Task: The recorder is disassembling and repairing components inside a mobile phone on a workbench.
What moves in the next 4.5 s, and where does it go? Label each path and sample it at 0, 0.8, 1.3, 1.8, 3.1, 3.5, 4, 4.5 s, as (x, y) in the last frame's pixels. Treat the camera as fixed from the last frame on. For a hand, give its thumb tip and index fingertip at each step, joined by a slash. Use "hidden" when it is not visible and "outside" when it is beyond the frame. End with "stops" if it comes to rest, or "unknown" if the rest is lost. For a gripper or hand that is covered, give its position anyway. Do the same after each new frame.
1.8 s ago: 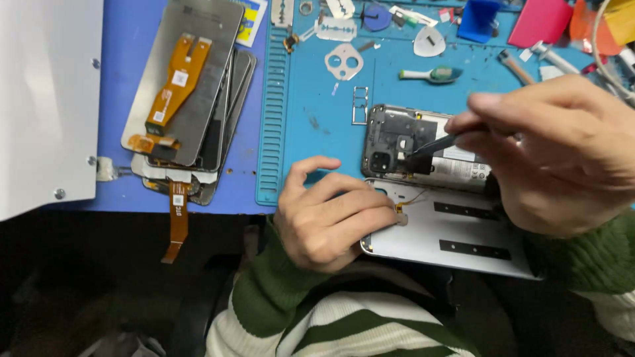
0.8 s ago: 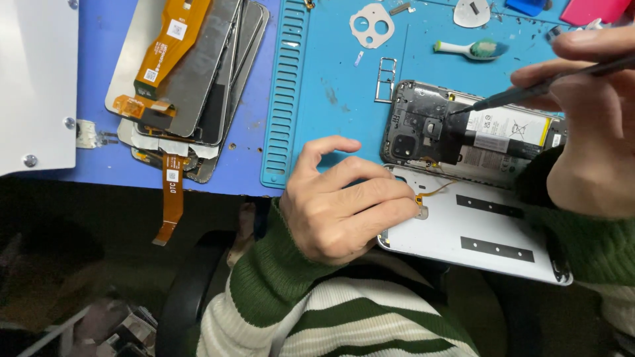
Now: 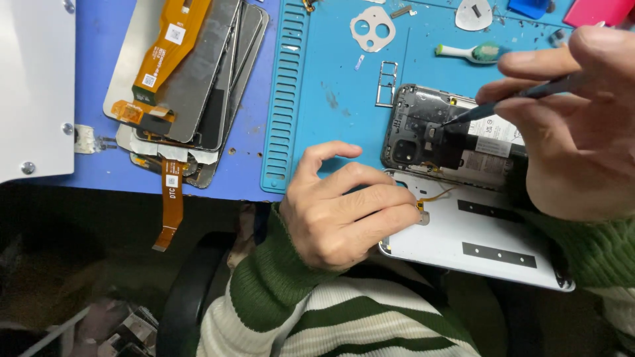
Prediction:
dark grey precision screwdriver: (516, 99) (509, 97) (513, 91) (518, 78) (518, 97) (507, 102) (504, 101) (547, 66)
left hand: (402, 195)/(417, 214) (399, 197)/(416, 211) (399, 199)/(416, 212) (399, 195)/(415, 212) (406, 225)/(425, 223) (393, 208)/(421, 219) (403, 209)/(424, 218) (398, 204)/(419, 216)
right hand: (517, 89)/(579, 44) (543, 71)/(567, 49) (536, 71)/(570, 37) (564, 71)/outside (497, 105)/(526, 53) (506, 70)/(552, 31) (519, 76)/(571, 26) (583, 28)/(577, 14)

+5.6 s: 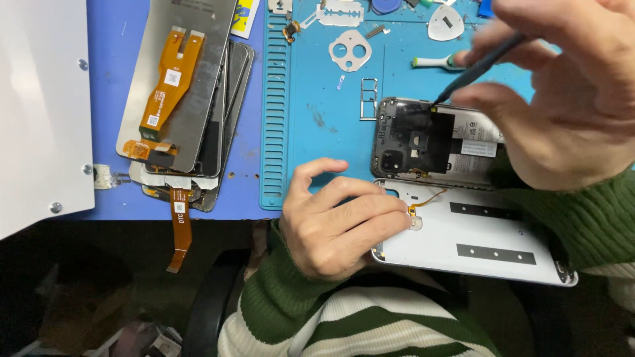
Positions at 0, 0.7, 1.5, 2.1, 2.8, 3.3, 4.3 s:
dark grey precision screwdriver: (483, 66) (486, 74) (485, 61) (486, 61) (488, 63) (486, 62) (440, 125)
left hand: (387, 212)/(408, 219) (384, 211)/(407, 219) (383, 209)/(405, 220) (385, 209)/(404, 220) (384, 210)/(406, 219) (383, 207)/(404, 218) (374, 206)/(407, 215)
right hand: (450, 91)/(509, 4) (510, 39)/(533, 13) (516, 47)/(507, 2) (515, 56)/outside (530, 28)/outside (505, 24)/outside (479, 104)/(470, 87)

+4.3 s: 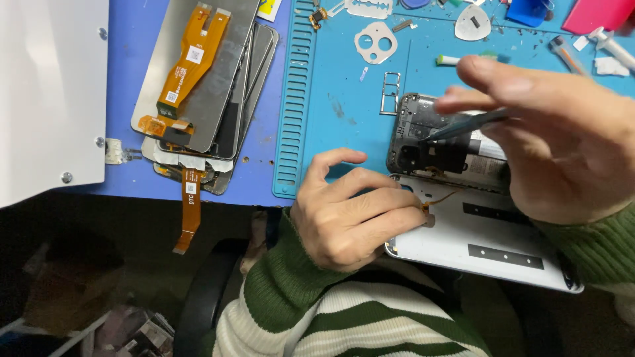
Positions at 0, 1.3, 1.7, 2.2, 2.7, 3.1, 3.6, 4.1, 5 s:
dark grey precision screwdriver: (466, 125) (450, 130) (466, 117) (460, 118) (461, 109) (459, 120) (470, 105) (470, 109) (503, 106)
right hand: (509, 106)/(503, 87) (444, 106)/(479, 79) (468, 78)/(490, 53) (457, 103)/(493, 63) (508, 92)/(484, 44) (464, 99)/(490, 74) (523, 88)/(496, 39) (500, 80)/(511, 37) (534, 79)/(584, 23)

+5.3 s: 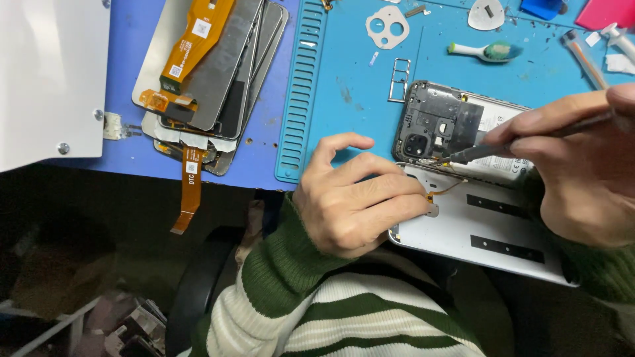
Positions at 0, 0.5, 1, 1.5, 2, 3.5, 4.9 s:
dark grey precision screwdriver: (516, 145) (504, 142) (484, 155) (473, 155) hidden hidden (496, 126)
left hand: (406, 190)/(428, 203) (402, 192)/(427, 205) (412, 190)/(425, 202) (413, 192)/(424, 202) (435, 223)/(434, 224) (410, 211)/(438, 216) (410, 185)/(420, 196)
right hand: (529, 135)/(609, 90) (507, 129)/(597, 86) (453, 181)/(542, 131) (470, 149)/(547, 136) (520, 203)/(461, 151) (505, 144)/(482, 140) (520, 109)/(562, 60)

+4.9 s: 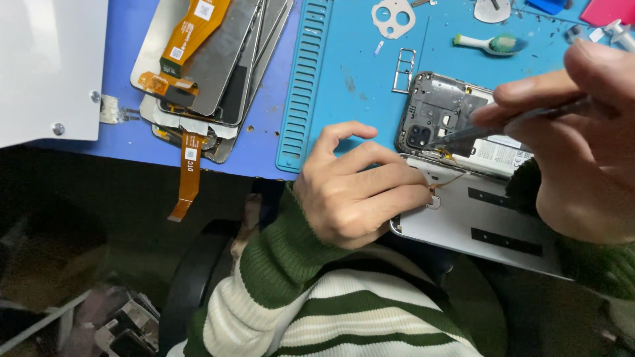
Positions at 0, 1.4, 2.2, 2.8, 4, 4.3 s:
dark grey precision screwdriver: (506, 124) (436, 134) (436, 120) (437, 118) (443, 120) (445, 119)
left hand: (417, 181)/(426, 193) (399, 181)/(421, 192) stops
right hand: (531, 108)/(581, 56) (445, 132)/(451, 106) (487, 104)/(459, 56) (488, 99)/(470, 35) (473, 98)/(468, 58) (488, 103)/(474, 53)

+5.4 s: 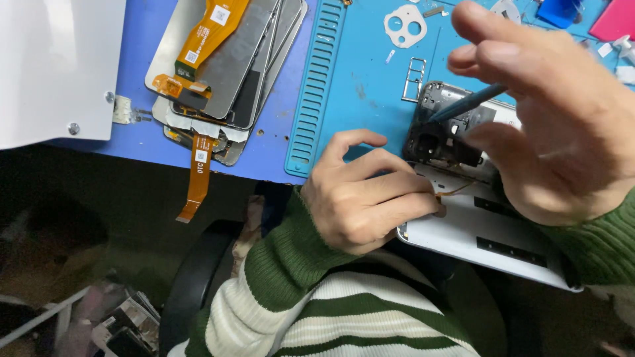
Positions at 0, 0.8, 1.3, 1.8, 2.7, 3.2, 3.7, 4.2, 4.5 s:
dark grey precision screwdriver: (471, 100) (473, 96) (477, 101) (472, 100) (473, 98) (505, 66) (495, 76) (487, 72) (474, 74)
left hand: (408, 187)/(438, 201) (407, 191)/(436, 204) (410, 191)/(437, 203) (407, 190)/(435, 202) (409, 190)/(435, 202) (419, 192)/(436, 208) (416, 191)/(437, 205) stops
right hand: (475, 123)/(495, 47) (519, 82)/(505, 31) (505, 71)/(535, 40) (490, 80)/(519, 40) (483, 73)/(520, 29) (542, 36)/(537, 25) (526, 51)/(539, 27) (464, 101)/(526, 15) (505, 73)/(512, 9)

